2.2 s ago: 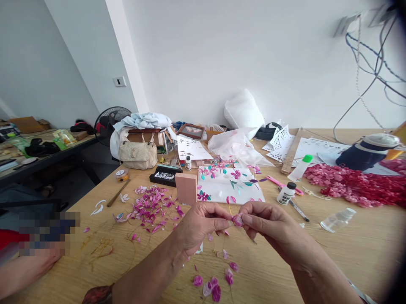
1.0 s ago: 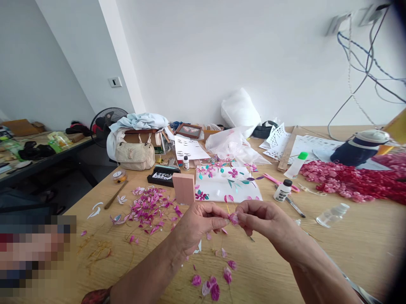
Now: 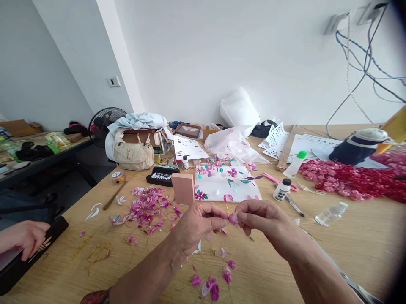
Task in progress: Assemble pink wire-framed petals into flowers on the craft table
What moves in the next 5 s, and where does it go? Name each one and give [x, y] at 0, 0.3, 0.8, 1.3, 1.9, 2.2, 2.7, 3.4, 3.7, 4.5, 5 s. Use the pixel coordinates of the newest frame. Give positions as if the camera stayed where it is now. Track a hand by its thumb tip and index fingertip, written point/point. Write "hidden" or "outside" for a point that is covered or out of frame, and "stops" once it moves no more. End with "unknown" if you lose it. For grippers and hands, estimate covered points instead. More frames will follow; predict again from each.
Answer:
small pink wire-framed flower: [233, 219] [233, 219] [234, 218] [233, 216] [232, 215] [230, 213] [228, 209] [229, 209] [229, 210] [227, 207] [227, 205]
left hand: [231, 223]/[232, 221] [231, 223]/[232, 221] [230, 224]/[232, 221] [228, 220]/[229, 219] [228, 219]/[228, 217] [227, 217]/[227, 216] [226, 213]/[226, 211] [227, 214]/[226, 213] [227, 214]/[227, 213] [223, 211]/[224, 210] [224, 208]/[224, 210]
right hand: [235, 215]/[236, 225] [235, 215]/[236, 224] [240, 212]/[236, 225] [236, 212]/[234, 220] [236, 213]/[232, 217] [234, 212]/[231, 215] [231, 208]/[227, 202] [235, 205]/[235, 211] [232, 208]/[233, 213] [233, 211]/[232, 211] [224, 211]/[224, 212]

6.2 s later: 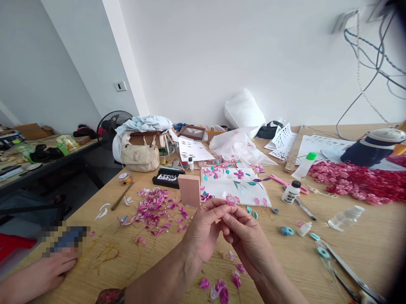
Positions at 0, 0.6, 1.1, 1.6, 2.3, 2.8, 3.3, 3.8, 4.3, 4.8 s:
small pink wire-framed flower: [232, 201] [232, 203] [231, 220] [231, 219] [231, 209] [235, 206] [235, 208] [234, 213] [232, 221] [231, 219]
left hand: [229, 208]/[229, 207] [222, 200]/[230, 205] [236, 216]/[234, 221] [232, 213]/[232, 220] [228, 201]/[233, 210] [233, 204]/[235, 208] [234, 208]/[233, 210] [229, 213]/[233, 212] [232, 221]/[233, 219] [232, 221]/[231, 217]
right hand: [223, 212]/[223, 213] [230, 214]/[232, 220] [233, 234]/[239, 240] [234, 225]/[235, 232] [234, 211]/[237, 220] [238, 209]/[238, 217] [238, 210]/[238, 219] [237, 215]/[241, 225] [237, 221]/[244, 233] [236, 220]/[241, 231]

